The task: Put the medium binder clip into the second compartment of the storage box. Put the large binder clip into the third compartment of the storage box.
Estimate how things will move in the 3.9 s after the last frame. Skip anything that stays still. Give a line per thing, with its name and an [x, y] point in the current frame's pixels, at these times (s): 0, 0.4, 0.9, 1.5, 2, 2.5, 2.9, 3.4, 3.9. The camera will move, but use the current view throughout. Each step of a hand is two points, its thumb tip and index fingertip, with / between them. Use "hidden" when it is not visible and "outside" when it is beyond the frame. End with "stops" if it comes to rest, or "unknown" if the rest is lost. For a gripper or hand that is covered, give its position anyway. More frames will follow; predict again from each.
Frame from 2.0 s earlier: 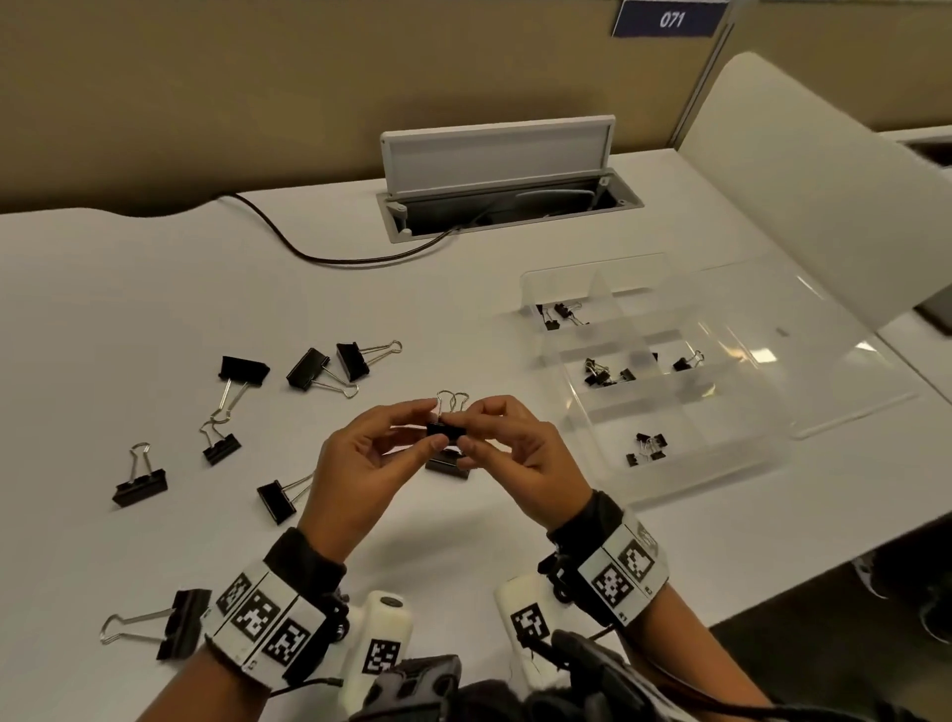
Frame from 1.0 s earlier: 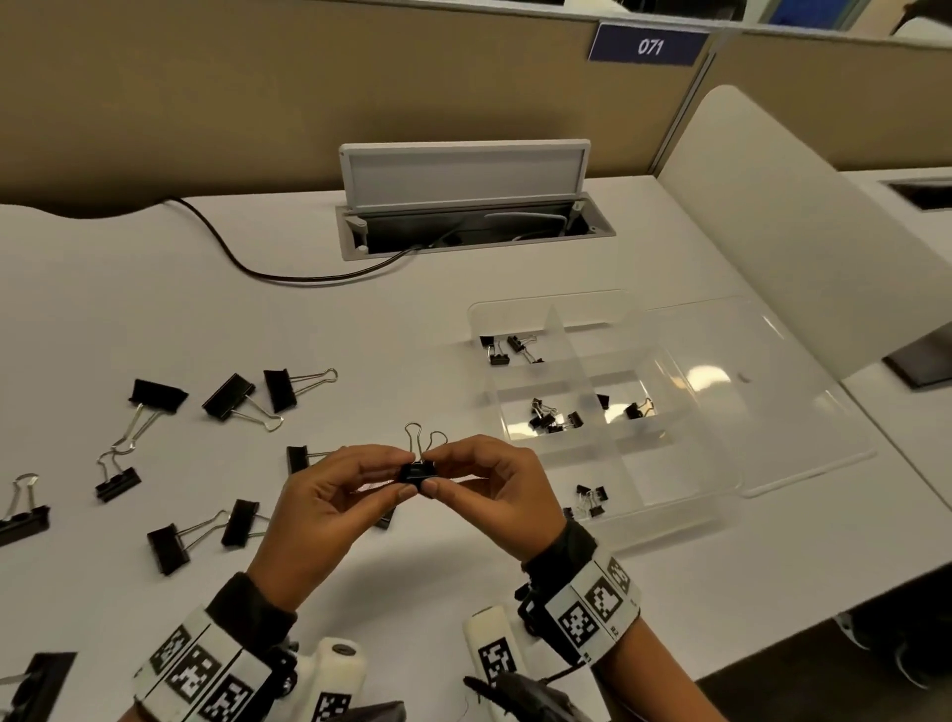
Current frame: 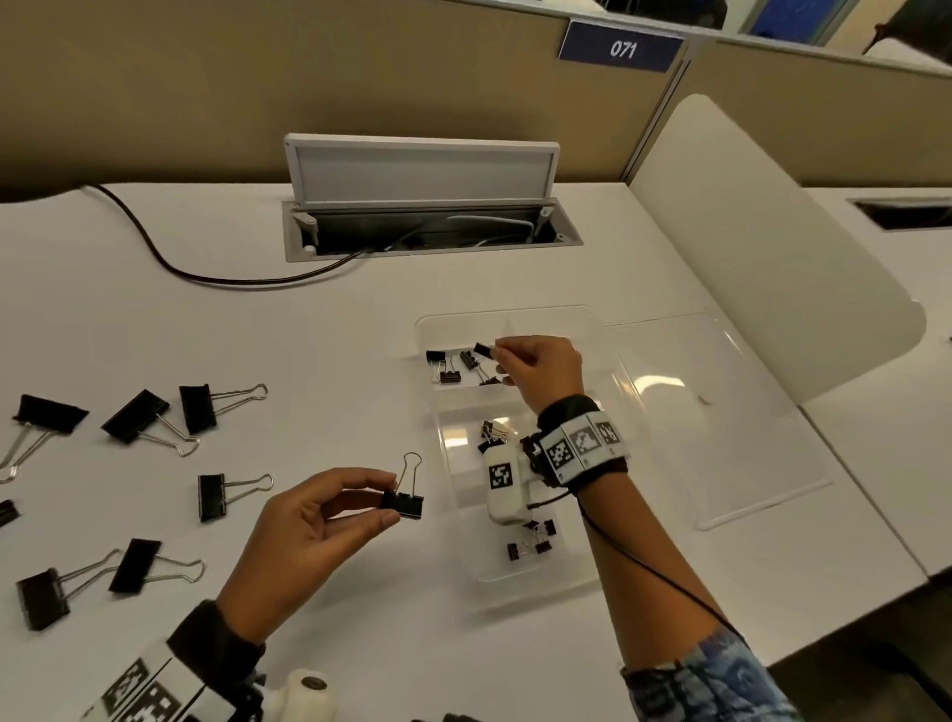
medium black binder clip: [402, 505] [408, 505] [431, 499] [585, 404] [576, 410] stops
medium black binder clip: [589, 437] [589, 437] [589, 437] [589, 437] [589, 437] [596, 425] [581, 418] stops
left hand: [388, 527]/[394, 486] [402, 515]/[398, 480] [409, 528]/[416, 469] [408, 533]/[415, 475] [406, 534]/[411, 479] [398, 535]/[408, 479] [398, 535]/[404, 481] [339, 528]/[341, 478] [35, 604]/[27, 545]
right hand: [496, 348]/[497, 340] [434, 448]/[427, 439] [455, 462]/[447, 454] [604, 383]/[605, 382] [619, 388]/[620, 386] [621, 411]/[615, 406] [619, 401]/[613, 389] [584, 409]/[572, 397] [287, 534]/[279, 508]

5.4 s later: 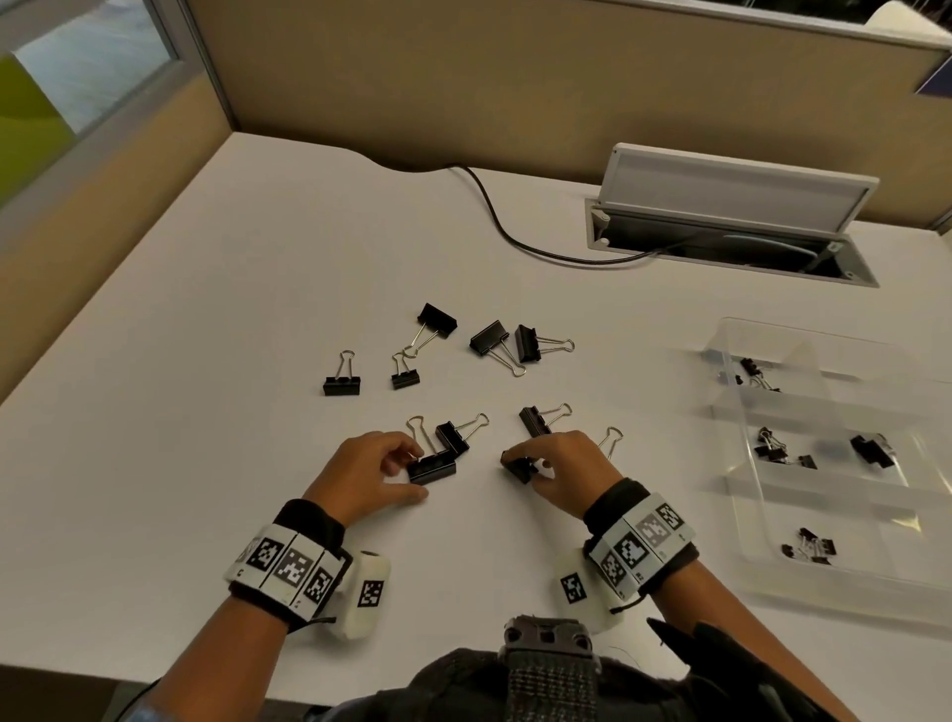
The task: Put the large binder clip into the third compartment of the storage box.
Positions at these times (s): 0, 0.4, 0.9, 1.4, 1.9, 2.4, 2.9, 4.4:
extra-large black binder clip: [431, 469] [423, 468] [498, 453] [485, 439] [482, 446] [474, 436] [579, 439] [929, 569]
extra-large black binder clip: hidden [592, 468] [552, 443] [509, 436] [493, 421] [488, 414] [601, 418] hidden
left hand: [427, 492]/[422, 456] [423, 478]/[426, 447] [482, 470]/[487, 414] [478, 455]/[482, 399] [471, 437]/[478, 396] [463, 425]/[466, 393] [510, 446]/[514, 401] [501, 458]/[513, 427]
right hand: [531, 470]/[499, 452] [580, 489]/[587, 454] [556, 461]/[555, 432] [518, 449]/[508, 421] [511, 437]/[497, 409] [489, 446]/[487, 404] [598, 445]/[598, 405] [724, 372]/[728, 353]

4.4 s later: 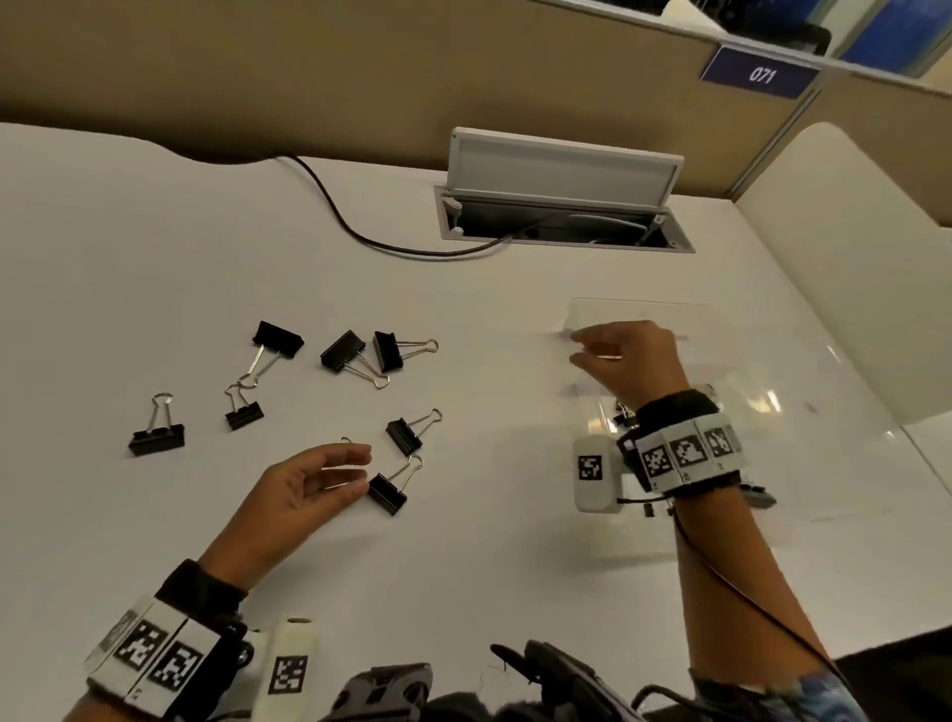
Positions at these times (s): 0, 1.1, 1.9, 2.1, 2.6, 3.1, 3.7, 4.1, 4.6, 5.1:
large black binder clip: [344, 351] hidden [337, 471] [345, 464] [352, 456] [403, 461] [480, 461] [513, 459] [558, 466] [612, 471]
large black binder clip: [387, 351] [441, 391] [475, 391] [475, 381] [364, 448] [425, 457] [500, 455] [543, 452] [596, 464] [664, 470]
left hand: [361, 489]/[370, 452] [330, 492]/[335, 461] [319, 478]/[325, 434] [321, 474]/[318, 442] [344, 480]/[347, 424] [408, 474]/[405, 428] [509, 480]/[488, 426] [551, 482]/[523, 428] [586, 490]/[583, 448] [627, 494]/[643, 453]
right hand: [570, 357]/[573, 337] [437, 408]/[418, 386] [487, 395]/[471, 378] [478, 395]/[472, 368] [376, 467]/[361, 437] [432, 486]/[430, 440] [505, 492]/[503, 435] [550, 503]/[560, 419] [606, 506]/[612, 442] [692, 486]/[684, 451]

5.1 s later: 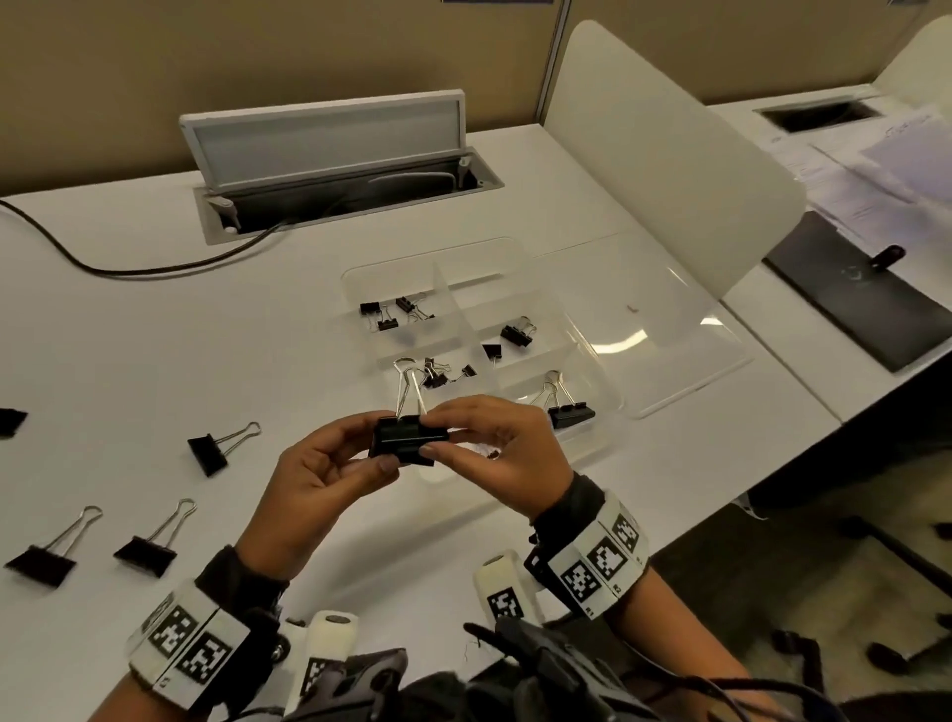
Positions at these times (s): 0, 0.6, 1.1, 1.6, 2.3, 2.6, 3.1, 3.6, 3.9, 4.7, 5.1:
large black binder clip: [402, 444] [460, 429] [471, 430] [478, 307] [487, 279] stops
large black binder clip: [416, 432] [566, 414] [540, 410] [540, 410] [540, 410] hidden hidden hidden hidden hidden hidden
large black binder clip: [207, 454] [207, 454] [207, 454] [207, 454] [207, 454] [207, 454] [212, 455] [220, 487] [346, 373] [565, 396] [546, 394]
large black binder clip: [42, 566] [42, 566] [42, 566] [42, 566] [42, 566] [42, 566] [42, 566] [56, 562] [74, 551] [159, 493] [191, 490]
left hand: [388, 469]/[393, 420] [458, 445]/[458, 406] [460, 438]/[463, 397] [403, 410]/[391, 356] [341, 422]/[334, 387] [286, 453]/[276, 419] [70, 572]/[43, 523] [78, 582]/[59, 521] [97, 566]/[76, 511] [165, 519]/[154, 473] [193, 531]/[172, 442]
right hand: [431, 442]/[427, 406] [565, 413]/[567, 399] [557, 353]/[549, 336] [516, 272]/[509, 256] [538, 272]/[535, 258] [461, 295]/[456, 282] [199, 481]/[188, 436] [205, 504]/[188, 474] [322, 397]/[336, 350] [573, 391]/[559, 364] [472, 371]/[464, 346]

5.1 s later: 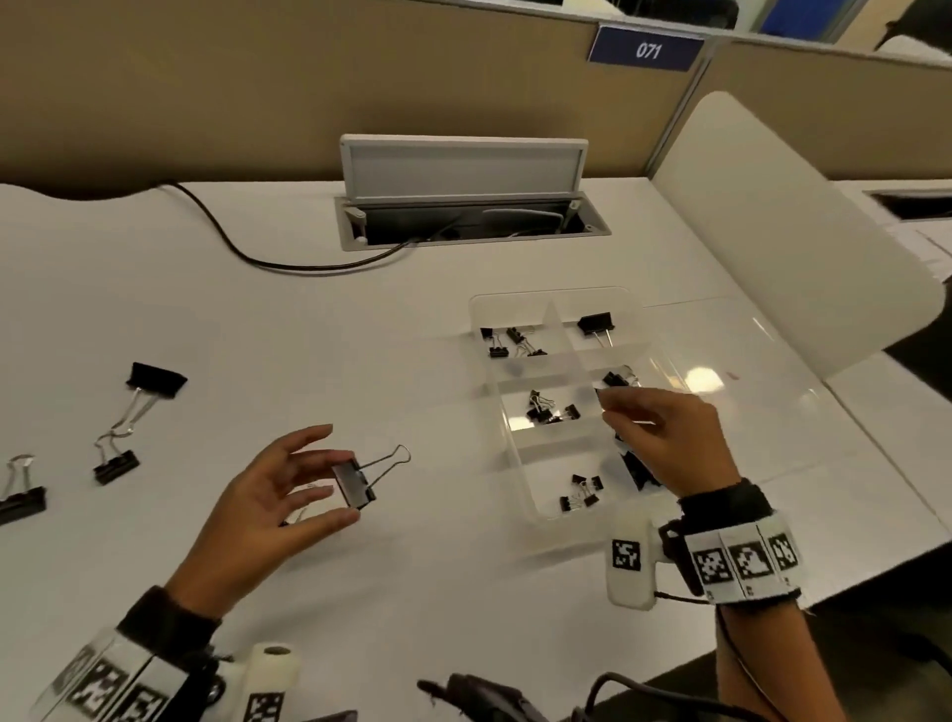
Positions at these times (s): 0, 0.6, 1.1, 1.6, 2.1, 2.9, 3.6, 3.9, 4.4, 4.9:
large black binder clip: [651, 446] [631, 438] stops
large black binder clip: [353, 482] [347, 497] [396, 526] [345, 517] [352, 502] [306, 521] [341, 506] [336, 479] [327, 535] [359, 468]
large black binder clip: [275, 532] [275, 532] [284, 527] [334, 522] [334, 503] [296, 525] [331, 508] [337, 499] [328, 550] [351, 474]
large black binder clip: [156, 380] [156, 380] [156, 380] [156, 380] [156, 380] [156, 380] [268, 422] [274, 519] [327, 556] [336, 501]
left hand: [357, 522]/[337, 435] [335, 538]/[314, 447] [305, 548]/[290, 488] [346, 553]/[350, 486] [345, 537]/[345, 475] [152, 430]/[135, 398] [223, 456]/[232, 433] [286, 453]/[291, 432] [347, 465]/[361, 473] [345, 558]/[344, 439]
right hand: [603, 417]/[597, 391] [381, 485]/[365, 462] [422, 504]/[411, 483] [366, 503]/[369, 485] [370, 497]/[361, 492] [346, 539]/[342, 502] [380, 513]/[377, 481] [377, 477]/[374, 450] [358, 507]/[341, 486] [400, 461]/[390, 442]

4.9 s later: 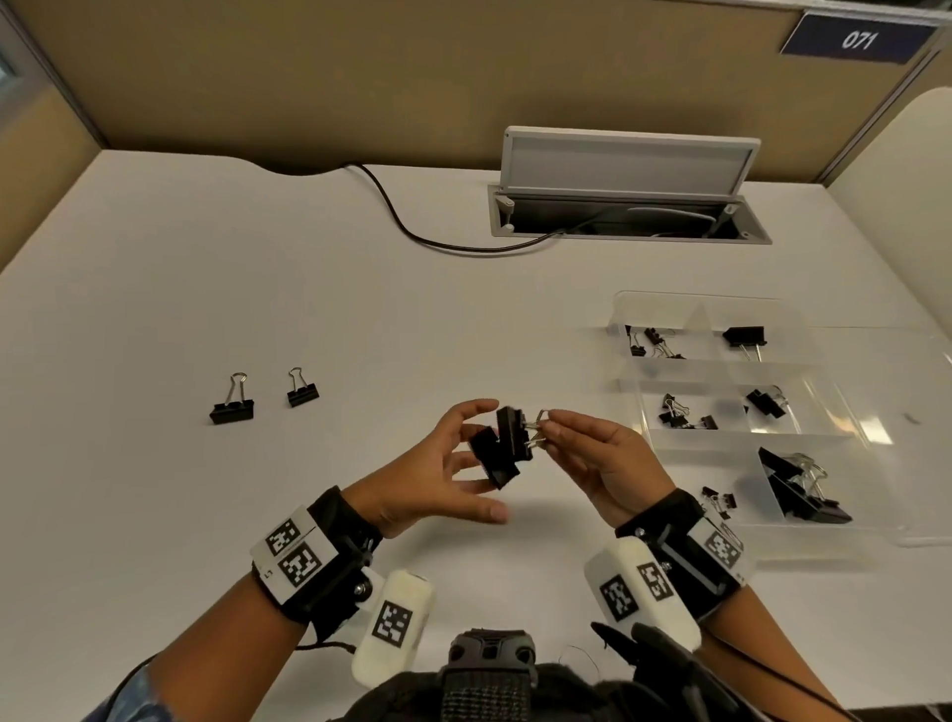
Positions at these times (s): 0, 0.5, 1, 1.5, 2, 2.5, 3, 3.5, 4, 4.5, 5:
large black binder clip: [516, 432] [512, 428] [526, 420] [583, 419] [781, 309] [753, 334] [740, 336] [800, 310] [813, 396] [808, 405] [890, 465]
large black binder clip: [507, 436] [502, 431] [518, 420] [577, 415] [785, 310] [727, 332] stops
large black binder clip: [492, 457] [488, 444] [508, 436] [586, 414] [662, 407] [670, 419] [654, 422] [662, 427] [714, 413] [744, 423] [750, 442]
left hand: [507, 506]/[504, 404] [506, 480]/[505, 401] [530, 469]/[524, 409] [609, 450]/[602, 389] [685, 440]/[663, 395] [695, 449]/[670, 412] [673, 447]/[666, 413] [678, 451]/[676, 412] [726, 448]/[699, 381] [758, 456]/[727, 399] [752, 475]/[743, 421]
right hand: [555, 433]/[546, 414] [553, 432]/[546, 413] [552, 437]/[539, 427] [613, 431]/[605, 416] [825, 325]/[820, 313] [771, 324]/[749, 316] [744, 338]/[730, 320] [791, 315]/[789, 285] [780, 358]/[767, 381] [774, 389]/[755, 418] [859, 444]/[865, 437]

